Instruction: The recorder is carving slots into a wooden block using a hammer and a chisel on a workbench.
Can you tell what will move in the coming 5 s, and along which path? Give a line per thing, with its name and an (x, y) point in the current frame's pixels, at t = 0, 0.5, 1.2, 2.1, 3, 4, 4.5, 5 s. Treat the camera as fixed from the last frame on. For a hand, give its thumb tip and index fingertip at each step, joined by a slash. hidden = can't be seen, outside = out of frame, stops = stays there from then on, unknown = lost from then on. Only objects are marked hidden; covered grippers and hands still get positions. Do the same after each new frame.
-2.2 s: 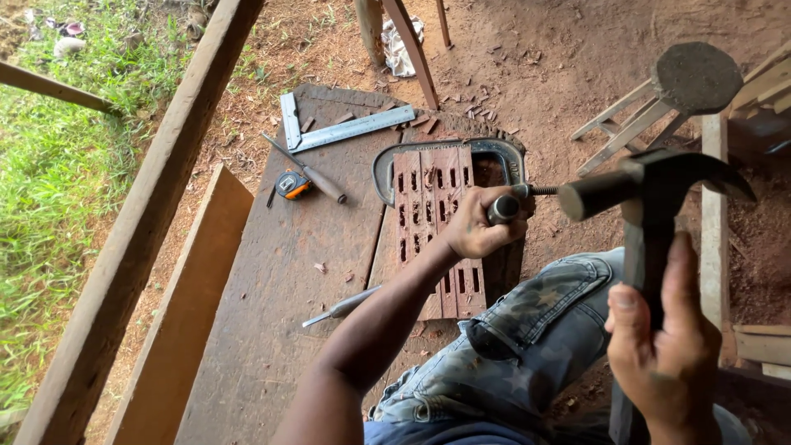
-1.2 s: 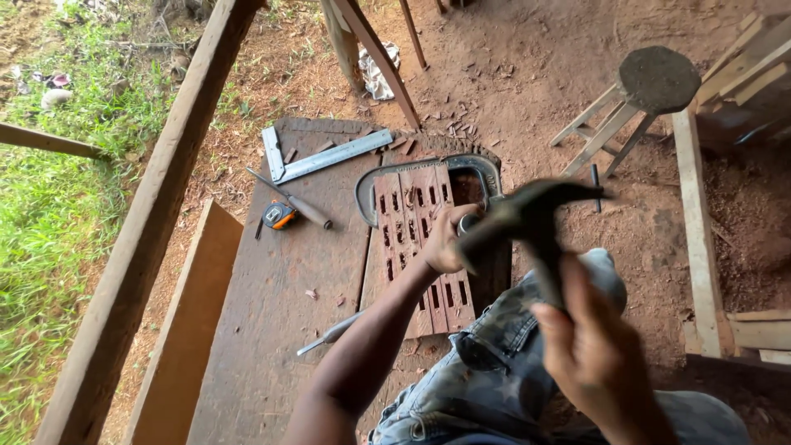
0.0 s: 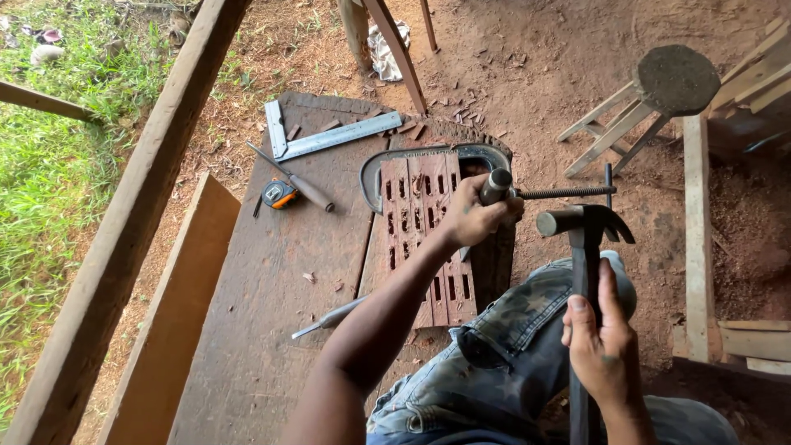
claw hammer: (586, 263) (592, 258) (662, 236) (599, 258) (607, 259) (605, 258) (603, 254) (620, 236)
wide chisel with metal-capped handle: (492, 194) (496, 198) (487, 223) (457, 223) (445, 221) (464, 206) (464, 187) (476, 212)
left hand: (515, 207)/(514, 200) (519, 212)/(514, 213) (506, 240)/(501, 236) (499, 241)/(482, 229) (479, 225)/(468, 224) (492, 210)/(479, 213) (491, 191)/(479, 194) (498, 218)/(487, 215)
right hand: (575, 301)/(600, 256) (584, 298)/(611, 247) (602, 294)/(628, 235) (591, 293)/(605, 249) (594, 299)/(607, 254) (591, 298)/(608, 253) (591, 295)/(609, 248) (595, 294)/(635, 230)

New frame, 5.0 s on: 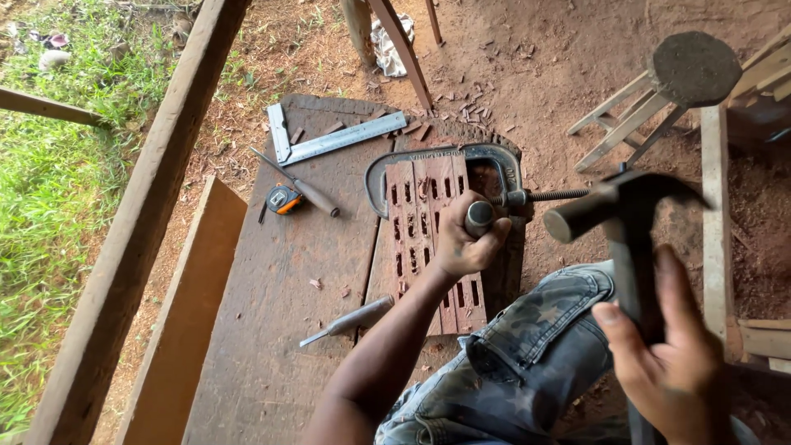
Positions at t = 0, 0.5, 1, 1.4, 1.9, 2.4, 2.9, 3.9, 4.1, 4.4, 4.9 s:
claw hammer: (633, 247) (545, 238) (574, 232) (544, 257) (611, 258) (607, 259) (605, 256) (635, 210) (514, 229) (677, 212) (559, 273)
wide chisel with metal-capped handle: (478, 219) (460, 222) (472, 228) (450, 296) (464, 197) (457, 197) (456, 213) (449, 221) (452, 225) (456, 230) (413, 303)
left hand: (502, 225)/(490, 221) (497, 231)/(486, 222) (500, 231)/(492, 221) (477, 252)/(467, 243) (490, 193)/(484, 194) (486, 194)/(476, 200) (492, 206)/(476, 211) (471, 197)/(463, 198) (485, 208)/(484, 202) (499, 221)/(484, 219) (475, 268)/(465, 264)
right hand: (607, 309)/(650, 241) (559, 307)/(576, 243) (575, 317)/(605, 250) (559, 317)/(574, 258) (599, 303)/(631, 259) (596, 303)/(629, 259) (597, 300)/(632, 256) (608, 279)/(650, 205) (543, 286)/(550, 217) (617, 304)/(665, 227) (557, 326)/(575, 274)

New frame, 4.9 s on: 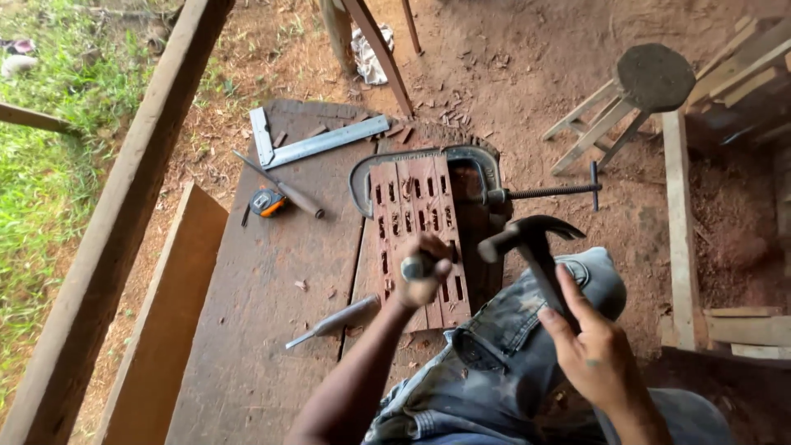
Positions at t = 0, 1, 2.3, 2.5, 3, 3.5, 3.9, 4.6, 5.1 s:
claw hammer: (544, 269) (552, 278) (508, 260) (557, 241) (591, 251) (607, 256) (582, 250) (580, 252) (597, 235)
wide chisel with metal-capped handle: (417, 267) (448, 265) (458, 267) (460, 268) (311, 273) (322, 280) stops
narrow chisel with wooden handle: (336, 320) (336, 320) (336, 320) (336, 320) (336, 320) (365, 315) (340, 244) (439, 216) (442, 235)
left hand: (464, 267)/(454, 264) (474, 261)/(462, 257) (479, 241)/(480, 235) (480, 264)/(468, 261) (342, 268)/(351, 253) (381, 319)/(375, 298) (364, 249)/(338, 222) (462, 223)/(457, 220) (473, 232)/(460, 241)
right hand: (543, 320)/(559, 270) (547, 325)/(570, 279) (522, 306)/(531, 247) (562, 297)/(575, 244) (586, 296)/(610, 249) (598, 295)/(620, 254) (579, 299)/(604, 254) (573, 298)/(600, 251) (592, 297)/(622, 240)

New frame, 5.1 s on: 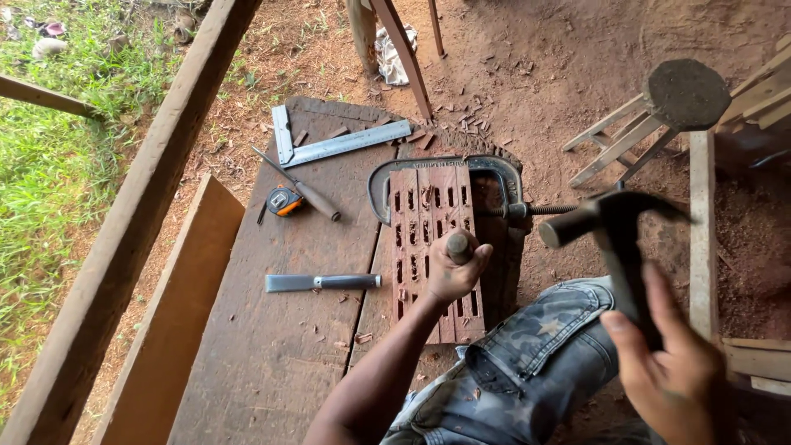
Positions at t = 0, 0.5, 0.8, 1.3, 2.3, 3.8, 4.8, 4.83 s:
claw hammer: (624, 260) (536, 276) (519, 289) (613, 271) (600, 272) (650, 345) (623, 281) (621, 280)
narrow chisel with wooden handle: (459, 247) (481, 267) (493, 278) (512, 294) (511, 225) (525, 249) (502, 212) (505, 216)
left hand: (489, 244)/(475, 252) (496, 256)/(490, 255) (506, 273)/(503, 260) (509, 271)/(496, 280) (486, 217)/(474, 212) (506, 252)/(499, 248) (483, 169)/(492, 178) (486, 171)/(498, 180)
right hand: (615, 324)/(652, 267) (551, 342)/(568, 282) (539, 346)/(556, 289) (601, 322)/(631, 279) (590, 317)/(621, 275) (609, 364)/(658, 324) (605, 323)/(643, 286) (604, 324)/(642, 286)

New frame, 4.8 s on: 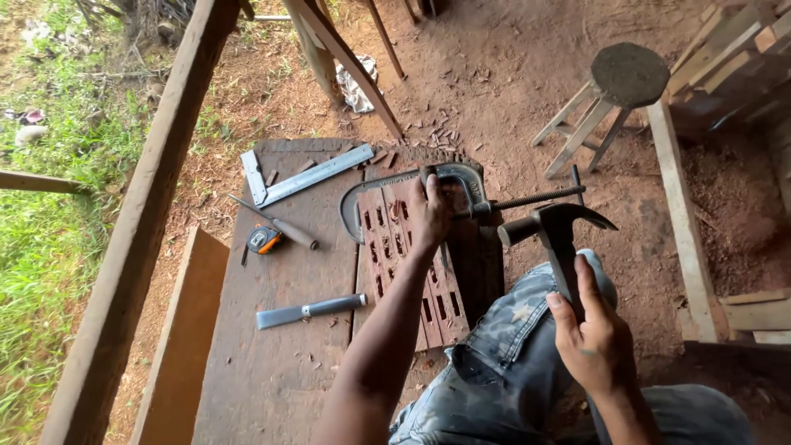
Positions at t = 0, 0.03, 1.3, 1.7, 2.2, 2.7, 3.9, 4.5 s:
claw hammer: (562, 257) (561, 257) (473, 281) (566, 241) (564, 239) (570, 241) (574, 253) (571, 248)
narrow chisel with wooden handle: (436, 213) (437, 215) hidden (435, 231) (431, 196) (434, 195) (411, 212) (420, 218)
left hand: (432, 176)/(443, 182) (433, 177)/(447, 183) (464, 256)/(455, 253) (457, 220)/(442, 234) (455, 195)/(455, 187) (439, 182)/(435, 179) (434, 206)/(421, 200) (445, 213)/(434, 219)
right hand: (554, 300)/(580, 258) (554, 301)/(580, 259) (490, 319)/(491, 268) (564, 283)/(586, 240) (562, 282)/(583, 239) (565, 283)/(589, 242) (567, 292)/(594, 249) (566, 284)/(591, 241)

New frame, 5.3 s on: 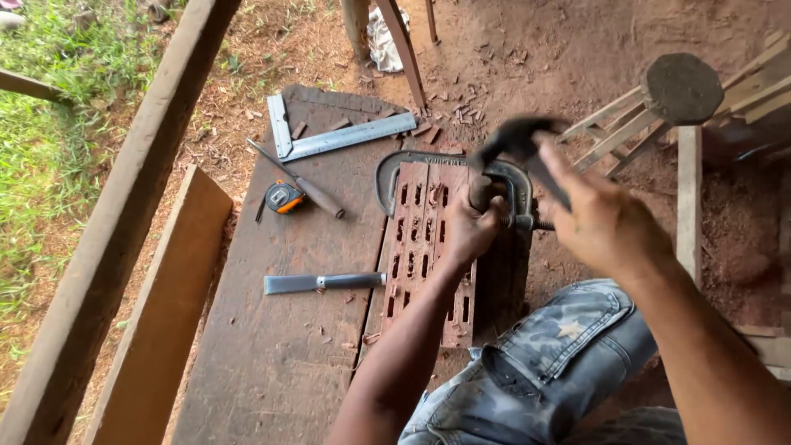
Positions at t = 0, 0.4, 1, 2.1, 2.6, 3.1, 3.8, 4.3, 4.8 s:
claw hammer: (538, 167) (534, 223) (600, 165) (665, 262) (663, 276) (661, 278) (678, 281) (645, 275) (688, 287)
narrow chisel with wooden handle: (480, 195) (480, 248) (483, 190) (492, 169) (388, 315) (428, 332) (495, 218) (494, 218) (518, 254)
slotted wooden block: (430, 251) (430, 251) (430, 251) (430, 251) (428, 250) (448, 252) (462, 245) stops
metal C-clamp: (501, 171) (501, 171) (501, 171) (501, 171) (513, 169) (517, 165) (530, 155) stops
left hand: (500, 203)/(495, 195) (500, 236)/(492, 231) (500, 203)/(505, 188) (482, 192)/(482, 182) (404, 332)/(391, 328) (443, 351)/(427, 345) (521, 235)/(507, 212) (525, 223)/(508, 222) (533, 272)/(518, 262)
right hand: (556, 201)/(543, 137) (557, 255)/(549, 195) (593, 201)/(612, 137) (645, 297)/(664, 244) (643, 308)/(669, 260) (639, 312)/(671, 267) (649, 309)/(687, 268) (630, 313)/(669, 270) (655, 315)/(697, 265)

